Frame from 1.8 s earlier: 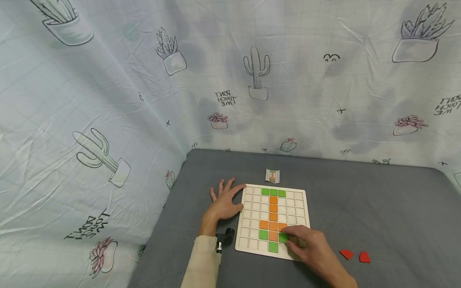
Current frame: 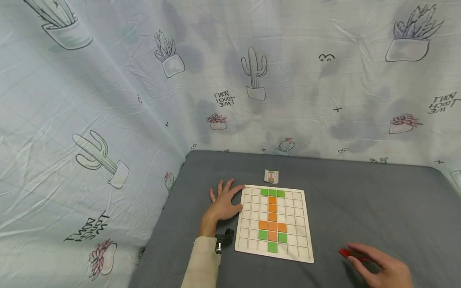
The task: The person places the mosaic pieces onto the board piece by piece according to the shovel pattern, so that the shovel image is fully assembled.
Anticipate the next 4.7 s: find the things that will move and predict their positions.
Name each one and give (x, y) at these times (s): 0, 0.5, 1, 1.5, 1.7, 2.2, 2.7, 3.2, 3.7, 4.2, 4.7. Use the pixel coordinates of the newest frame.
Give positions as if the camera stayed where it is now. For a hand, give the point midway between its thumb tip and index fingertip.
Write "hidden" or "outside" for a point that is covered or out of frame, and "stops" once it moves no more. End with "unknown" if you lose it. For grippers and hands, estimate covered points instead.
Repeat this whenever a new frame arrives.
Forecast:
red quarter-circle tile: (363, 255) (363, 255) (363, 255) (359, 254) (359, 255) (356, 255) (356, 254) (352, 251) (324, 240) (294, 236) (276, 237)
right hand: (349, 253) (378, 258) (368, 258) (360, 258) (361, 259) (358, 259) (359, 259) (356, 255) (324, 245) (294, 240) (276, 241)

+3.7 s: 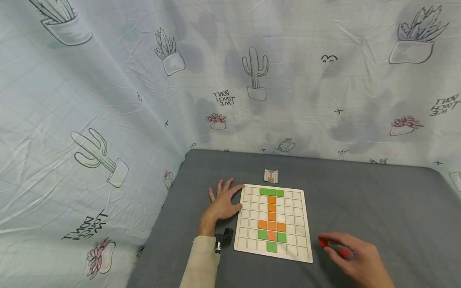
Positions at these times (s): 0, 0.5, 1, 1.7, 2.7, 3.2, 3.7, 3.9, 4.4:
red quarter-circle tile: (323, 242) (294, 236) (275, 237) (265, 243) stops
right hand: (323, 246) (293, 241) (275, 242) (261, 249) (258, 250) (259, 250) (283, 244) (295, 245) (337, 248)

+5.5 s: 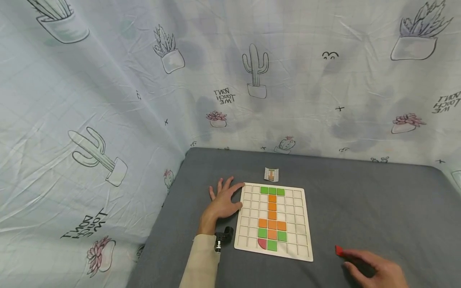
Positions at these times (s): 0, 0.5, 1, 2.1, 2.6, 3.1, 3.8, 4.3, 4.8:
red quarter-circle tile: (339, 250) (334, 248) (333, 248) (331, 250) (330, 250) (309, 244) (285, 248) (282, 249) (281, 248)
right hand: (343, 262) (339, 254) (331, 250) (329, 253) (326, 251) (305, 247) (279, 251) stops

